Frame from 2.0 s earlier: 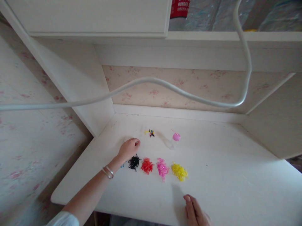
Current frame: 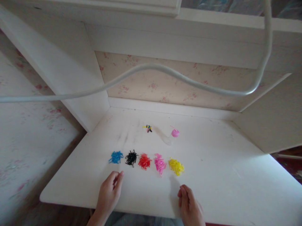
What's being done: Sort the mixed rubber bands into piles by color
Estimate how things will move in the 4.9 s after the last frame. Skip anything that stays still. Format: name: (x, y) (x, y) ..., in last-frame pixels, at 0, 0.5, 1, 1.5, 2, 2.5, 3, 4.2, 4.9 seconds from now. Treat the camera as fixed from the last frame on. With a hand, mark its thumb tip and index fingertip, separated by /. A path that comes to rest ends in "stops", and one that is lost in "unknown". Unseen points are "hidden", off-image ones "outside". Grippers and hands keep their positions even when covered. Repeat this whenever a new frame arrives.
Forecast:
yellow rubber band: (145, 127) (145, 127) (145, 127) (145, 130) (148, 132) (164, 148) (175, 158) hidden hidden
left hand: (124, 175)/(121, 184) (122, 178)/(120, 188) (121, 178)/(120, 186) (122, 178)/(120, 187) (123, 178)/(121, 186) (125, 179)/(123, 187) (126, 179)/(124, 186) (126, 178)/(125, 185) (146, 136)/(144, 137)
right hand: (183, 191)/(178, 192) (151, 150)/(149, 153) (142, 132)/(145, 129) (144, 132)/(147, 132) (147, 132)/(150, 135) (164, 148)/(163, 148) (176, 158)/(174, 160) (191, 171)/(188, 172) (190, 170)/(185, 171)

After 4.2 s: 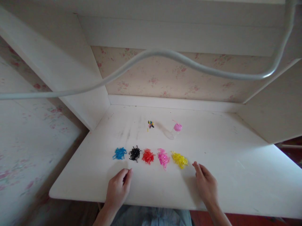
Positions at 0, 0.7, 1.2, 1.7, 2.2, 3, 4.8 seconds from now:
yellow rubber band: (147, 130) (147, 130) (149, 129) (163, 148) (176, 154) hidden hidden
left hand: (131, 173)/(130, 180) (149, 132)/(147, 132) (149, 130)/(146, 131) (162, 143)/(161, 145) (175, 150)/(175, 154) (117, 170)/(117, 170) unknown
right hand: (195, 164)/(192, 165) (194, 163)/(189, 164) (193, 163)/(188, 164) (192, 163)/(188, 163) (192, 163)/(188, 164) (157, 140)/(155, 141) (184, 160)/(183, 159)

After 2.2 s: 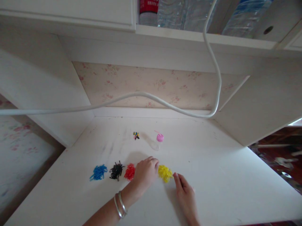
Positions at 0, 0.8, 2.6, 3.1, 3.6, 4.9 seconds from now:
left hand: (156, 162)/(157, 167) (93, 193)/(94, 193) unknown
right hand: (175, 175)/(172, 176) (138, 153)/(137, 154) (167, 172)/(167, 170) (167, 172)/(167, 168) (172, 171)/(170, 177) (170, 170)/(171, 181)

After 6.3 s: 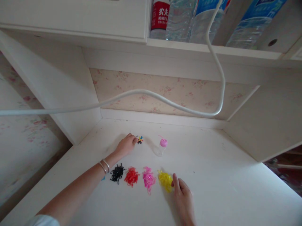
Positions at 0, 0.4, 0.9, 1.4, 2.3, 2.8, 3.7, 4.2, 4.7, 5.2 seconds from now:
yellow rubber band: (138, 139) (168, 176) (162, 174) hidden hidden hidden hidden hidden hidden hidden
left hand: (137, 139)/(137, 142) (166, 174)/(165, 179) (161, 169)/(161, 174) (111, 193)/(103, 209) (112, 197)/(104, 214) (112, 198)/(104, 214) (114, 199)/(107, 215) (114, 199)/(106, 216) (113, 199)/(106, 215) (109, 197)/(108, 210)
right hand: (174, 176)/(171, 188) (179, 178)/(175, 188) (179, 178)/(176, 189) (177, 180)/(174, 189) (176, 182)/(174, 190) (179, 185)/(177, 193) (175, 183)/(174, 194) (178, 191)/(177, 199) (152, 168)/(151, 177) (137, 137)/(139, 135)

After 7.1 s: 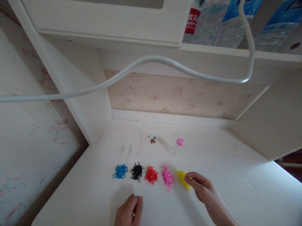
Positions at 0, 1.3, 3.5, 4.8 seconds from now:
left hand: (142, 199)/(140, 211) (153, 165)/(150, 175) unknown
right hand: (184, 176)/(183, 179) (201, 185)/(198, 185) (198, 182)/(194, 183) (199, 182)/(194, 183)

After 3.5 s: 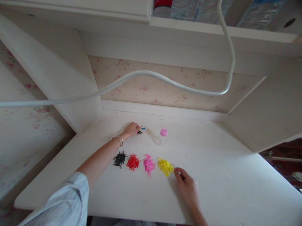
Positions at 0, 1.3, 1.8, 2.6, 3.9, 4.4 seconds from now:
yellow rubber band: hidden hidden hidden hidden (134, 135) (178, 169)
right hand: (176, 170)/(173, 171) (176, 170)/(173, 171) (177, 171)/(174, 170) (143, 151)/(142, 151) (136, 137)/(136, 139) (179, 172)/(179, 172)

